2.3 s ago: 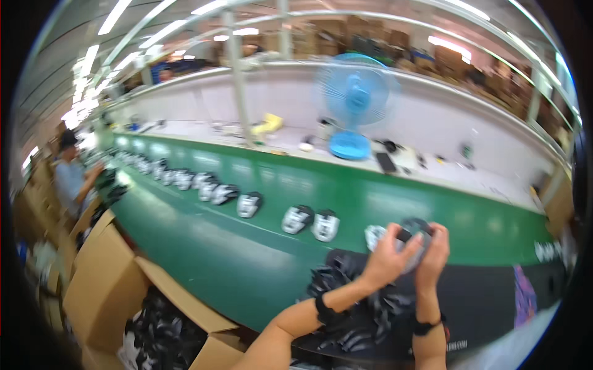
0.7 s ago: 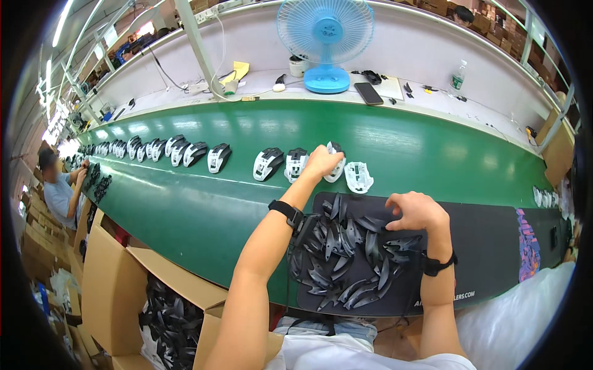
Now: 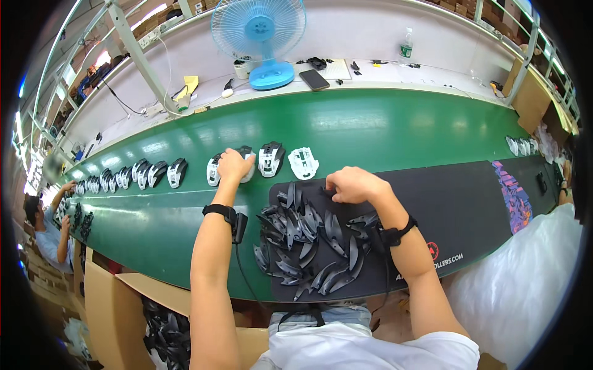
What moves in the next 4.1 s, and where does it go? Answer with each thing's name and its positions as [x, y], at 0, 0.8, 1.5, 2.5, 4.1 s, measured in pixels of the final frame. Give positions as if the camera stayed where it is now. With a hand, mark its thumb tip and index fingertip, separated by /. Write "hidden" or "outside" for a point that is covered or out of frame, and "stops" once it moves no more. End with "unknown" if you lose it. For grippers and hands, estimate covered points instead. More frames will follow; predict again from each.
black and white mouse body: [244, 164] [420, 141] [426, 140] [396, 153] [295, 145]
curved black plastic trim piece: [330, 192] [319, 158] hidden [312, 166] [277, 167]
left hand: [253, 156]/[228, 152] [304, 147]/[292, 130] [310, 157]/[295, 135] [312, 156]/[303, 150] [259, 136]/[260, 127]
right hand: [338, 199]/[333, 188] [324, 134]/[318, 136] [338, 129]/[328, 131] [322, 139]/[307, 153] [269, 142]/[285, 159]

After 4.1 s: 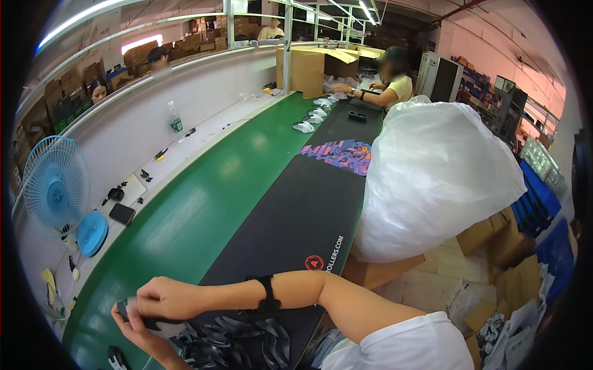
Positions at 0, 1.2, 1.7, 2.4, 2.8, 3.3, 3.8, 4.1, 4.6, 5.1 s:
black and white mouse body: [148, 317] [182, 254] [166, 273] stops
white plastic mouse shell: hidden [147, 325] [138, 337] [223, 252] [279, 245] hidden hidden hidden hidden hidden
left hand: [127, 309]/[121, 299] [109, 319]/[105, 310] [88, 343]/[87, 335] [95, 328]/[94, 322] [97, 331]/[99, 327] [107, 322]/[108, 319] [113, 320]/[117, 319] [116, 319]/[120, 319] [119, 321]/[124, 319] unknown
right hand: [136, 313]/[157, 314] [171, 243]/[174, 243] [158, 342]/[144, 321] [224, 246]/[221, 247] [275, 213]/[271, 220] [263, 182]/[267, 168] [268, 216]/[262, 217] [271, 215]/[266, 217] [277, 208]/[272, 210] [278, 208]/[272, 209]

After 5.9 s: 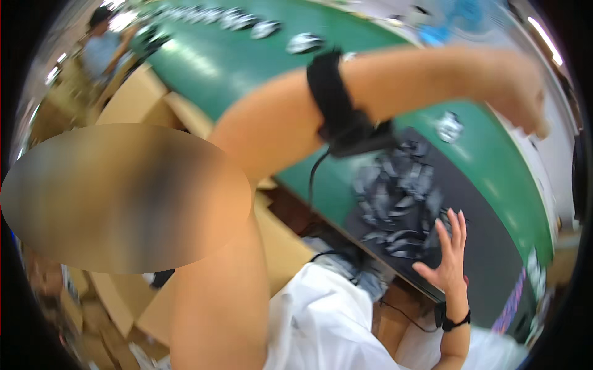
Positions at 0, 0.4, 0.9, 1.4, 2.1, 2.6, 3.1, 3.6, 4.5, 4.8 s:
bunch of black plastic trim pieces: hidden [193, 215] [193, 215] [193, 226] [199, 226] [198, 220] [191, 219] [180, 212] [143, 120] [274, 65]
left hand: [491, 88]/[476, 84] [99, 131]/[108, 131] [160, 244]/[153, 242] [184, 276]/[174, 241] [196, 264]/[187, 231] [197, 241]/[196, 217] [195, 235]/[208, 226] [186, 221]/[196, 212] [142, 142]/[158, 127] [278, 107]/[276, 81]
right hand: [428, 259]/[450, 224] [425, 234]/[430, 206] [424, 190]/[418, 154] [234, 222]/[211, 175] [234, 230]/[215, 179] [228, 228]/[209, 178] [225, 230]/[201, 185] [209, 220]/[191, 176] [188, 131]/[155, 69] [328, 119]/[314, 23]

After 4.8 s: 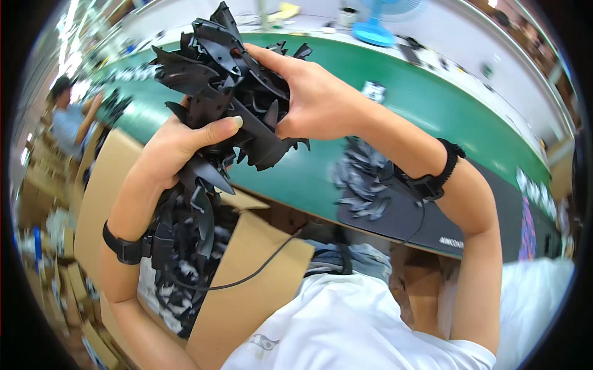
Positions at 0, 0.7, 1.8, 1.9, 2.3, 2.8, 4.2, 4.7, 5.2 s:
bunch of black plastic trim pieces: [230, 92] [403, 137] [397, 164] [397, 164] [400, 169] stops
left hand: [242, 122]/[235, 107] [401, 169]/[397, 136] [362, 149]/[391, 120] [359, 149]/[390, 121] [342, 151]/[380, 124] [376, 106]/[374, 87] [437, 119]/[426, 105] [437, 139]/[429, 134] [421, 128]/[412, 127]
right hand: [283, 122]/[252, 53] [414, 171]/[437, 126] [431, 191]/[437, 152] [435, 193]/[438, 156] [459, 197]/[462, 169] [422, 136]/[426, 124] [425, 128]/[427, 114] [443, 156]/[439, 151] [440, 157]/[442, 152]

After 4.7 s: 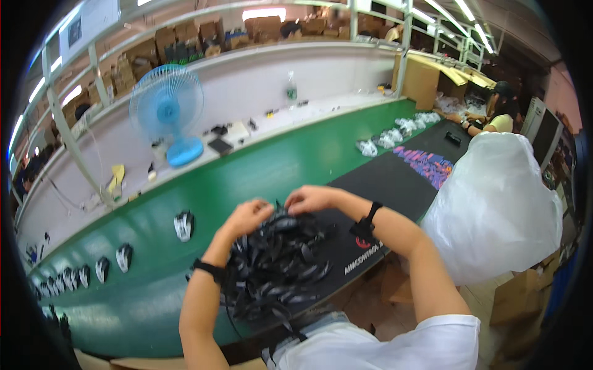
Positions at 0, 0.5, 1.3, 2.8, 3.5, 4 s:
left hand: [272, 209]/[267, 206] [258, 208]/[254, 209] [250, 219]/[248, 214] unknown
right hand: [290, 213]/[287, 209] [292, 212]/[292, 204] [278, 221]/[275, 207] [349, 190]/[344, 188] [355, 195]/[353, 192] [362, 186]/[358, 183]

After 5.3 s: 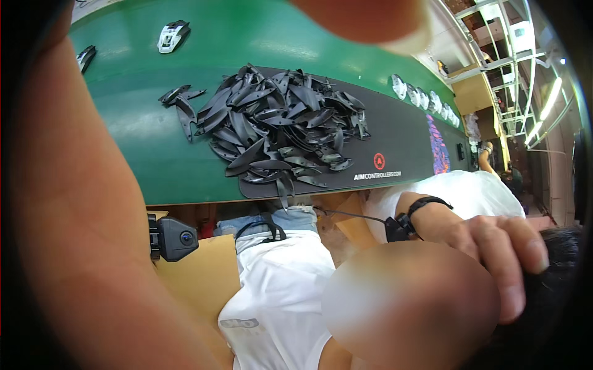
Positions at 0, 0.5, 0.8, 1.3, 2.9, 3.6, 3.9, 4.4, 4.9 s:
right hand: [538, 256]/[542, 273] [504, 294]/[512, 297] [526, 236]/[537, 177] [392, 100]/[385, 97] [401, 124]/[398, 116] [394, 121]/[386, 115] [383, 98]/[377, 91] [401, 116]/[395, 112] [408, 125]/[403, 122]

